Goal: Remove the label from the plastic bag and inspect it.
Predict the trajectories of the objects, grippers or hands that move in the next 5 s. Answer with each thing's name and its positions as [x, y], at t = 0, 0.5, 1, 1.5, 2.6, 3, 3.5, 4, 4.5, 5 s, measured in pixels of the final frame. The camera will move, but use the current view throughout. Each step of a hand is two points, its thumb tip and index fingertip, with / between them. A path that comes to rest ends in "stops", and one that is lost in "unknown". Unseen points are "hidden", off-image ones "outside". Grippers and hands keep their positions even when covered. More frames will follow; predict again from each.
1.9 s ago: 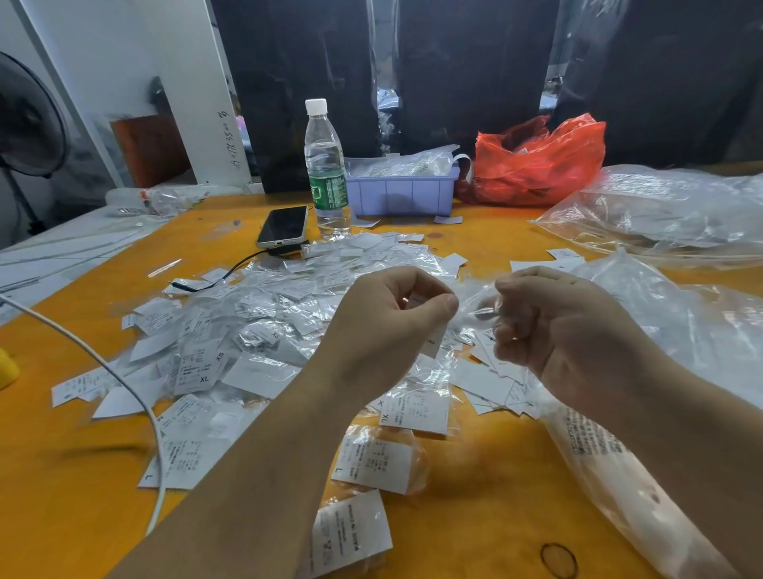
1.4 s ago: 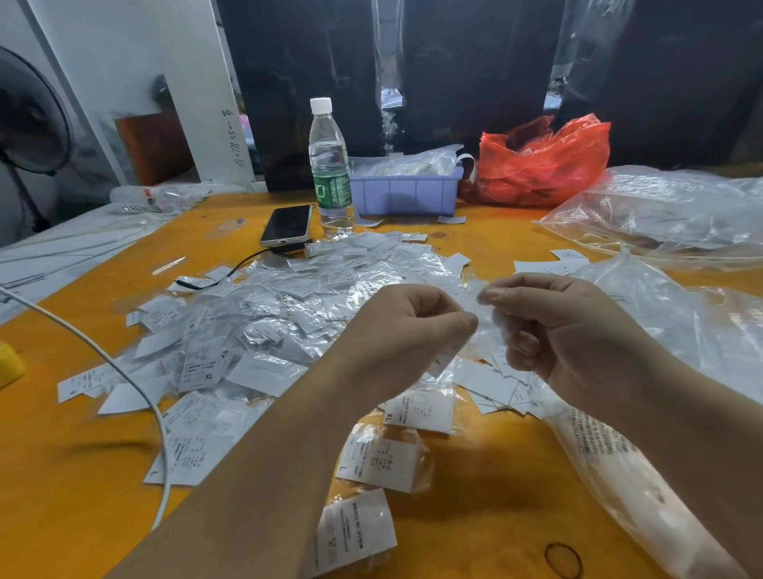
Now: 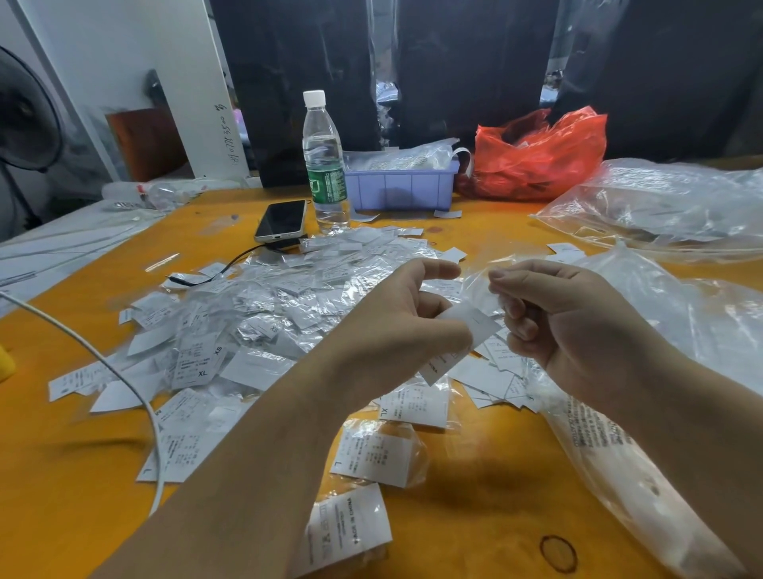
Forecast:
white S size label: [459, 340] [459, 340] [465, 339] [455, 347] [451, 324] [445, 320] [443, 319] [442, 321] [441, 319] [452, 322]
small clear plastic sleeve: [489, 290] [492, 284] [492, 284] [485, 293] [497, 284] [497, 281] [501, 276] [497, 280] stops
left hand: [467, 339]/[469, 269] [469, 344]/[471, 270] [468, 345]/[473, 271] [466, 347]/[471, 284] [464, 318]/[454, 279] [458, 316]/[449, 278] [456, 314]/[445, 275] [458, 316]/[446, 274] [452, 311]/[443, 279] [467, 308]/[471, 308]
right hand: [488, 283]/[493, 294] [484, 282]/[503, 300] [481, 289]/[500, 306] [478, 297]/[495, 311] [495, 275]/[500, 286] [494, 272]/[500, 286] [493, 270]/[494, 287] [487, 277]/[490, 287] [477, 301]/[482, 289] [481, 293]/[481, 294]

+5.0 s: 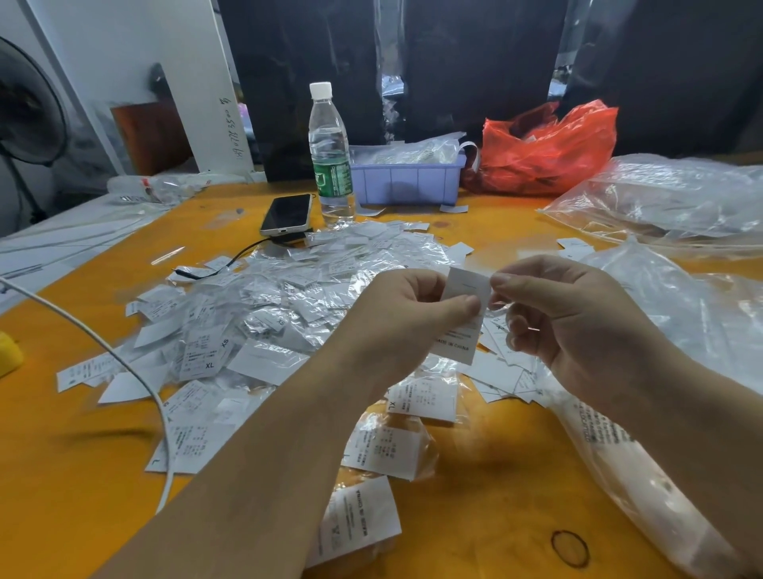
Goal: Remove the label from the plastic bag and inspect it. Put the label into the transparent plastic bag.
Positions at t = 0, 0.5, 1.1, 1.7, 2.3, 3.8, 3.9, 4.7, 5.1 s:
white S size label: [461, 315] [471, 319] [481, 274] [502, 263] [489, 270] hidden hidden hidden hidden
small clear plastic sleeve: [507, 277] [493, 275] [494, 270] [505, 262] [492, 268] hidden hidden hidden hidden
white XS size label: hidden hidden hidden hidden hidden [461, 322] [461, 324] [470, 307] [469, 333]
left hand: [476, 301]/[480, 301] [488, 308]/[490, 327] [463, 303]/[467, 297] [463, 290]/[472, 304] [465, 288]/[465, 307] [459, 321]/[456, 335] [464, 324]/[455, 331] [464, 305]/[456, 327] [463, 315]/[461, 333]
right hand: [492, 285]/[492, 286] [482, 299]/[474, 304] [482, 289]/[475, 294] [481, 290]/[482, 304] [476, 291]/[489, 309] [466, 333]/[464, 335] [469, 338]/[484, 350] [496, 296]/[491, 296] [485, 327]/[454, 318]

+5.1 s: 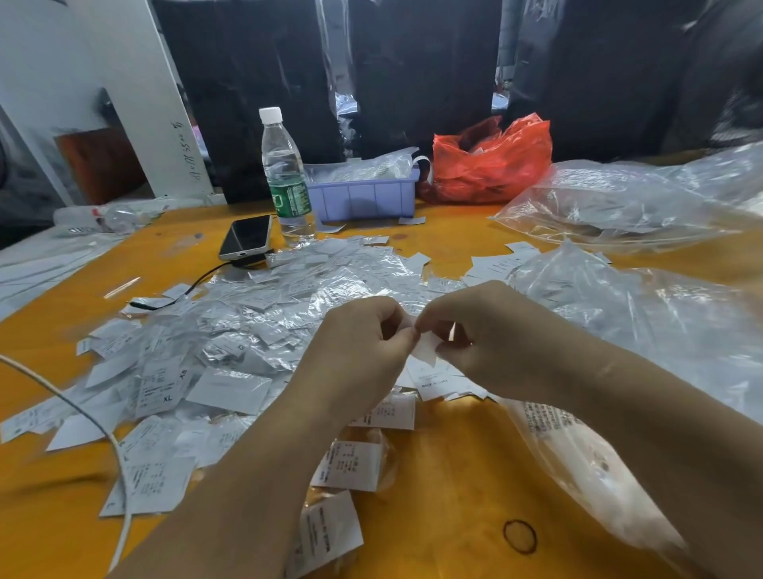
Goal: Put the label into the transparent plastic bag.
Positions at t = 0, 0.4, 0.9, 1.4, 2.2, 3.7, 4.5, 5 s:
white XS size label: [422, 343] [415, 336] [424, 341] [446, 344] [459, 362] [465, 366] [463, 362] [460, 357]
small clear plastic sleeve: hidden hidden hidden hidden hidden hidden [585, 324] [588, 284]
large clear plastic bag with printed warning: [638, 370] [638, 370] [638, 370] [683, 429] [683, 433] [675, 442] [611, 368] [611, 368]
left hand: [415, 325]/[415, 343] [404, 319]/[412, 337] [410, 327]/[415, 343] [428, 331]/[436, 346] [440, 347]/[448, 363] [444, 349]/[452, 368] [446, 344]/[452, 362] [442, 339]/[449, 356]
right hand: [436, 335]/[407, 329] [470, 363]/[419, 326] [444, 421]/[407, 351] [588, 388]/[572, 396] [600, 419]/[596, 425] [585, 356]/[590, 360] [557, 322]/[559, 335] [592, 274]/[575, 297]

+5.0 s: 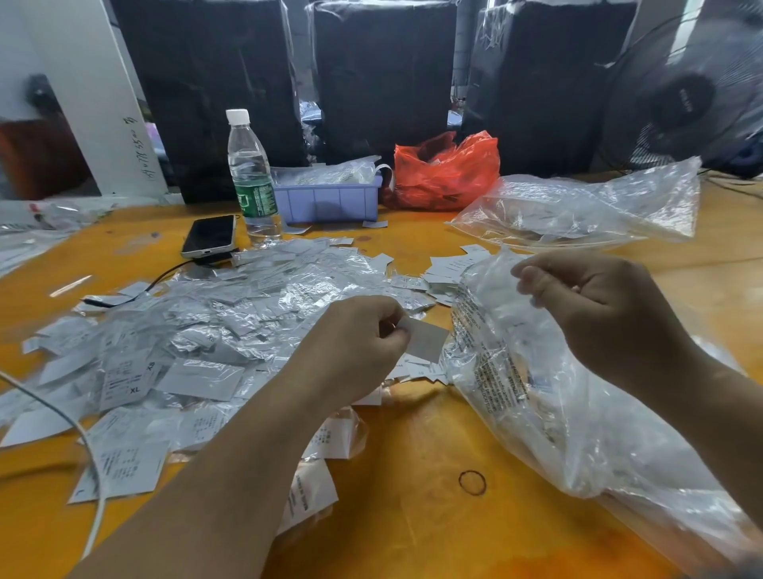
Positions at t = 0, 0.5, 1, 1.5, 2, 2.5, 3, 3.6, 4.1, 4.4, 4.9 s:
white XS size label: [422, 339] [413, 329] [397, 321] [396, 311] [384, 294] [383, 291] [377, 294] [390, 298] [402, 313] [404, 324] [374, 312]
small clear plastic sleeve: [525, 272] [502, 253] [415, 262] [411, 284] [420, 291] [411, 304] [421, 275] [414, 286] [426, 282] [418, 293] [406, 292]
left hand: [406, 324]/[412, 339] [397, 314]/[403, 329] [374, 299]/[387, 312] [380, 300]/[388, 309] [380, 282]/[383, 284] [395, 292]/[406, 296] [385, 294]/[391, 305] [394, 305]/[399, 315] [411, 314]/[414, 328] [411, 315]/[419, 333] [381, 300]/[390, 316]
right hand: [527, 263]/[515, 283] [495, 246]/[503, 267] [422, 257]/[413, 258] [402, 297]/[388, 283] [394, 304]/[403, 304] [389, 313]/[392, 320] [399, 299]/[400, 291] [410, 290]/[414, 288] [410, 275]/[432, 283] [404, 289]/[408, 291] [405, 304]/[409, 276]

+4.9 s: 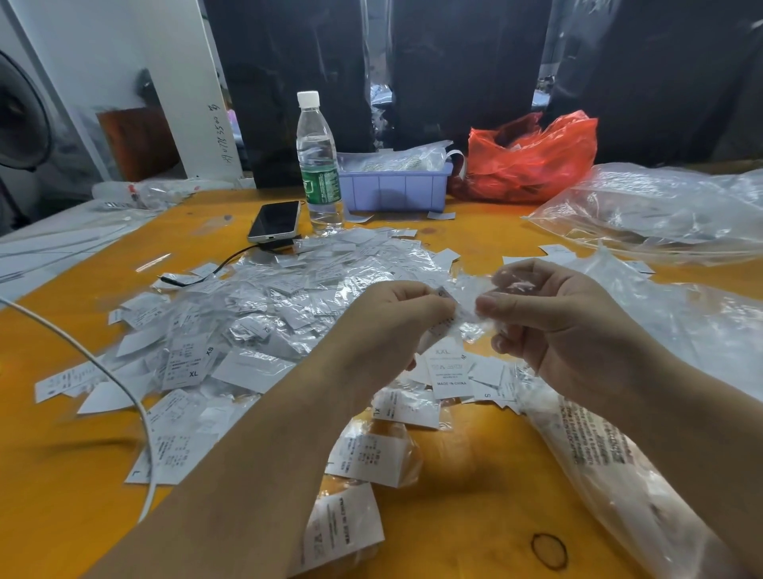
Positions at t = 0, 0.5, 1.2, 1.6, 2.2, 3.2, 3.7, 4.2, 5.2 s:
white XS size label: [439, 320] hidden hidden hidden [449, 297] [467, 339] [463, 336] [452, 323] [480, 296]
small clear plastic sleeve: [479, 301] [485, 319] [467, 313] [471, 293] [490, 296] [491, 281] [487, 297] [492, 298] [501, 288]
left hand: [448, 306]/[457, 326] [488, 310]/[482, 330] [462, 302]/[459, 322] [452, 291]/[454, 297] [457, 298]/[469, 305] [471, 333]/[467, 360] [463, 330]/[452, 354] [454, 303]/[468, 331] [443, 312]/[459, 303]
right hand: [478, 315]/[484, 282] [451, 368]/[444, 295] [470, 310]/[465, 319] [465, 322]/[455, 318] [489, 297]/[498, 276] [476, 302]/[492, 296] [474, 307]/[479, 286] [467, 319]/[471, 285] [483, 312]/[496, 286]

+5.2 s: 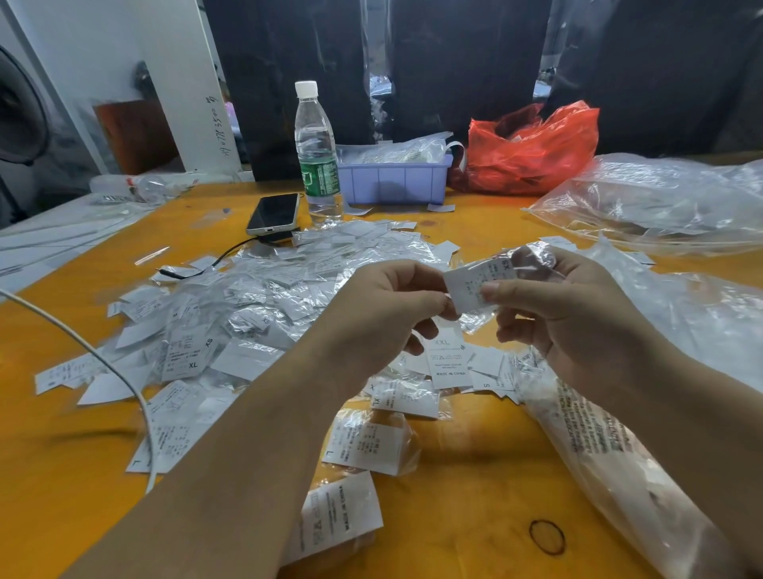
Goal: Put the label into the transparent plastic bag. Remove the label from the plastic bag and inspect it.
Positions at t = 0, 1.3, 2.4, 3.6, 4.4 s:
small clear plastic sleeve: [501, 277] [461, 291] hidden hidden hidden
white XXL size label: [448, 358] [448, 358] [458, 348] [456, 306] [521, 366]
large clear plastic bag with printed warning: [659, 372] [659, 372] [659, 372] [659, 372] [681, 434]
left hand: [442, 301]/[459, 293] [437, 292]/[438, 295] [385, 301]/[413, 291] [460, 307]/[472, 291] [488, 380]/[560, 389]
right hand: [482, 300]/[495, 275] [470, 302]/[469, 298] [443, 354]/[434, 343] [454, 325]/[437, 289] [575, 333]/[556, 338]

